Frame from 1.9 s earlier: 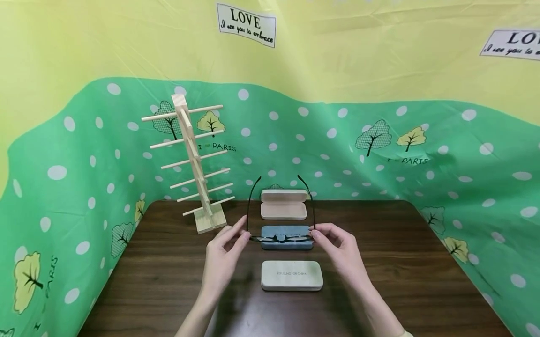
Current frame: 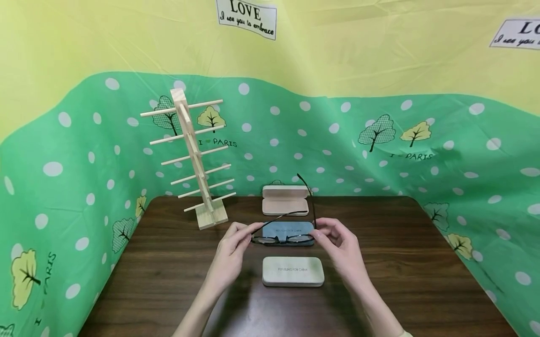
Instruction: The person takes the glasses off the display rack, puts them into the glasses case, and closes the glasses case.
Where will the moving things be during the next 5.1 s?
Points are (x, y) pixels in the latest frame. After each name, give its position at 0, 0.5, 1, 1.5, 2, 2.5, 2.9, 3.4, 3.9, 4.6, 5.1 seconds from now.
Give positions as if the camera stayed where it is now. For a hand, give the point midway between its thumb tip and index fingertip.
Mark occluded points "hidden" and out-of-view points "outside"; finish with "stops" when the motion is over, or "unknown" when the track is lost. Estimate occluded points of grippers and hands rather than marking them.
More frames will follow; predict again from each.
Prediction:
black-framed eyeglasses: (282, 239) (284, 239) (285, 236) (286, 235) (287, 235) (288, 236) (290, 237) (292, 230) (290, 218) (288, 206) (286, 202)
left hand: (265, 230) (268, 230) (268, 231) (267, 229) (268, 229) (268, 228) (269, 228) (272, 223) (272, 214) (272, 203) (273, 200)
right hand: (322, 229) (323, 228) (324, 225) (325, 224) (325, 223) (324, 228) (326, 230) (325, 225) (320, 214) (316, 202) (314, 200)

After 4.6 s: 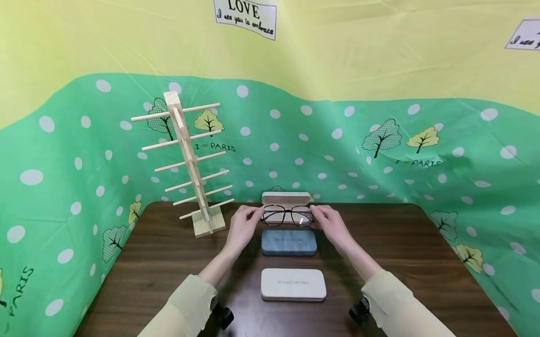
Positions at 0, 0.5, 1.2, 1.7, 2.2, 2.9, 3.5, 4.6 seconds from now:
left hand: (272, 211) (272, 207) (272, 207) (273, 207) (273, 207) (274, 206) (269, 199) (272, 197)
right hand: (318, 210) (315, 208) (313, 207) (313, 207) (313, 207) (313, 209) (317, 201) (315, 198)

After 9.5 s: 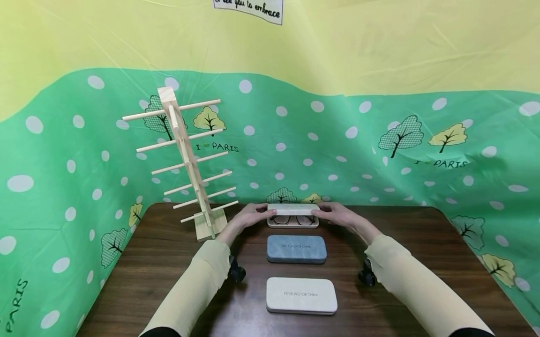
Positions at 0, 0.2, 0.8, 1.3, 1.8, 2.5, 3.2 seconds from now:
left hand: (280, 207) (280, 209) (280, 215) (280, 216) (281, 216) (279, 212) (272, 219)
right hand: (321, 209) (321, 210) (321, 216) (321, 217) (321, 217) (326, 216) (334, 217)

